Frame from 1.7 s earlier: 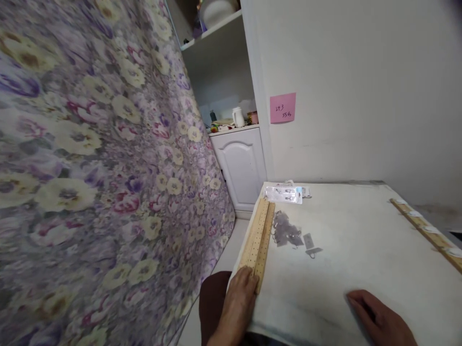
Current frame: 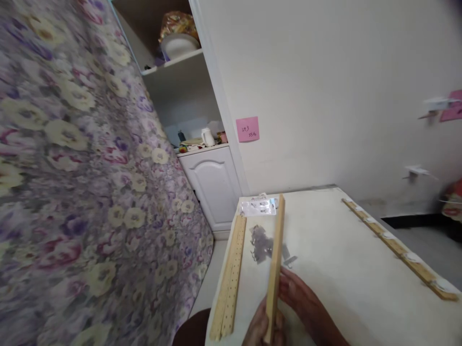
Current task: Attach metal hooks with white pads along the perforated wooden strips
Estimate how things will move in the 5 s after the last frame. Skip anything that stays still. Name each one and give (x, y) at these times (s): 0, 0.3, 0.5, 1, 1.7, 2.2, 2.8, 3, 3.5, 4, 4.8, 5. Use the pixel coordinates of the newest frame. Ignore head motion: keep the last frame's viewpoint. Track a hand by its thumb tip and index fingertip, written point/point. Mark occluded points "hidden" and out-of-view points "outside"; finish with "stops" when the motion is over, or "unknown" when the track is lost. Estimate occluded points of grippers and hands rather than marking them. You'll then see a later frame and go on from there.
perforated wooden strip: (276, 261) (295, 271) (300, 272) (337, 292) (336, 305) (335, 303) (332, 302) (333, 303) (314, 302) (321, 302) stops
metal hook with translucent pad: (290, 261) (290, 261) (290, 261) (290, 261) (290, 261) (290, 261) (285, 261) (274, 259) (260, 282) (260, 292) (266, 294) (265, 294)
right hand: (293, 282)/(280, 270) (303, 280)/(292, 272) (306, 280)/(294, 276) (358, 270)/(353, 268) (395, 296)/(394, 289) (306, 264)/(298, 258) (290, 261)/(292, 266) (278, 262)/(281, 266) (265, 288)/(267, 285) (268, 296)/(267, 293) (270, 292)/(268, 290) (271, 292)/(268, 291)

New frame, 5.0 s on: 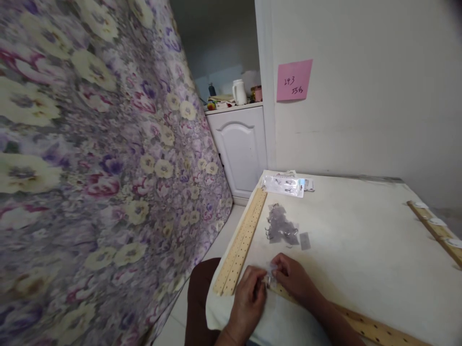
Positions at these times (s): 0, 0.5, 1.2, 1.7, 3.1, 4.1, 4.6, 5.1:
perforated wooden strip: (341, 316) (341, 316) (341, 316) (341, 316) (349, 317) (323, 298) (333, 306) (333, 306)
metal hook with translucent pad: (271, 273) (272, 274) (271, 275) (271, 274) (258, 249) stops
left hand: (263, 283)/(270, 279) (263, 284)/(271, 277) (265, 283)/(271, 279) (264, 284)/(271, 280) (256, 278)/(258, 272) (259, 284)/(263, 288) (264, 283)/(268, 287) (264, 282)/(267, 288)
right hand: (277, 273)/(275, 270) (277, 273)/(274, 271) (277, 283)/(271, 267) (276, 282)/(273, 267) (366, 335)/(356, 313) (333, 311)/(328, 298) (316, 255)/(315, 257) (309, 248)/(308, 250)

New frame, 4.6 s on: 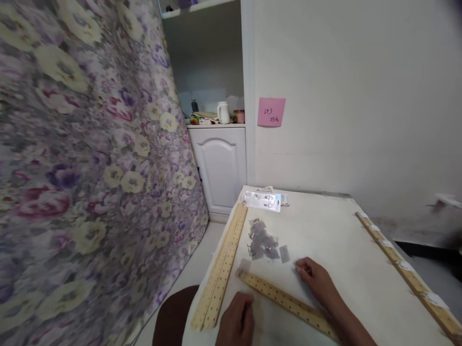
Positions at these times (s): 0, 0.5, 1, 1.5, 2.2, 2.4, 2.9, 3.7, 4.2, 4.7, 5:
metal hook with translucent pad: (284, 254) (285, 258) (275, 303) (277, 315) (267, 297) (265, 281) stops
left hand: (251, 306)/(256, 311) (252, 305)/(254, 312) (267, 304)/(268, 319) (273, 325)/(274, 334) (254, 302)/(256, 302) (253, 306)/(258, 308) (253, 304)/(260, 302) (253, 309)/(259, 290) (252, 317)/(258, 289) stops
right hand: (297, 268)/(297, 271) (291, 262)/(290, 264) (287, 307)/(284, 312) (286, 317)/(283, 315) (273, 293)/(274, 294) (272, 274)/(271, 276) stops

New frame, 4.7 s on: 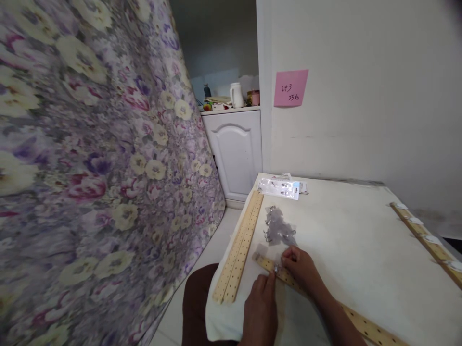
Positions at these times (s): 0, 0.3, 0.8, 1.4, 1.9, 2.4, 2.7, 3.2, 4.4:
metal hook with translucent pad: hidden hidden (289, 240) (289, 240) (289, 240) (292, 239) (299, 253) (303, 273) (304, 276)
left hand: (268, 296)/(274, 272) (268, 295)/(274, 273) (268, 295)/(275, 272) (267, 295)/(275, 273) (265, 297)/(273, 274) (268, 291)/(274, 277) (271, 289)/(276, 284) (290, 308)/(298, 292) (294, 311)/(300, 287)
right hand: (285, 260)/(284, 261) (285, 260)/(284, 261) (279, 262)/(282, 259) (279, 263)/(281, 257) (300, 242)/(298, 245) (300, 233)/(301, 240) (308, 251)/(307, 256) (308, 275)/(305, 276) (313, 275)/(306, 272)

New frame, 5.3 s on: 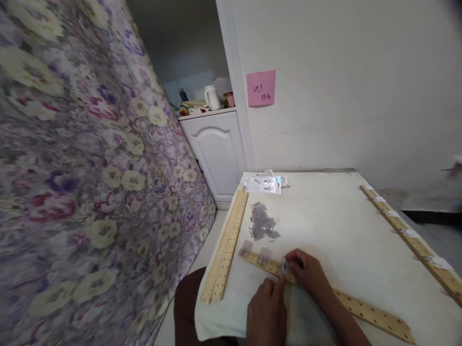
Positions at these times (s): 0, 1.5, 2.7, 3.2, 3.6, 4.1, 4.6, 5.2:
perforated wooden strip: (319, 290) (319, 290) (319, 290) (319, 290) (319, 290) (319, 290) (319, 290) (308, 291)
right hand: (293, 264)/(287, 262) (294, 265)/(288, 262) (290, 274)/(287, 259) (290, 275)/(287, 259) (291, 275)/(287, 259) (291, 271)/(287, 258) (297, 277)/(295, 261) (310, 299)/(308, 291)

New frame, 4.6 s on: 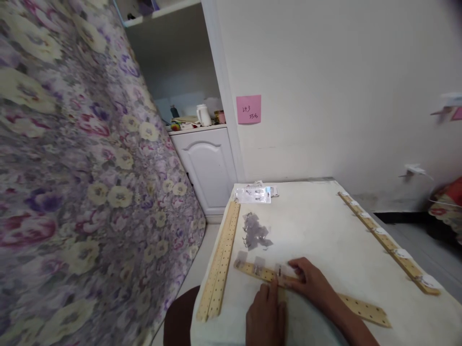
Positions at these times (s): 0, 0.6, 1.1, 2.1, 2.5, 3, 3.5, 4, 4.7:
perforated wooden strip: (308, 290) (303, 298) stops
metal hook with translucent pad: (266, 243) (266, 243) (266, 243) (287, 265) (288, 285) (291, 289) (303, 293) (311, 292) (305, 292)
left hand: (278, 308)/(275, 280) (273, 306)/(274, 284) (272, 308)/(273, 286) (285, 292)/(285, 283) (284, 283)/(282, 292) (291, 290)/(291, 294) (298, 295)/(298, 304) (302, 310)/(305, 316) (295, 325)/(302, 303)
right hand: (292, 284)/(289, 268) (306, 303)/(303, 295) (285, 251)/(280, 249) (298, 274)/(297, 279) (302, 290)/(294, 296) (305, 288)/(297, 288) (307, 283)/(303, 278) (309, 280)/(307, 282) (307, 282)/(304, 282)

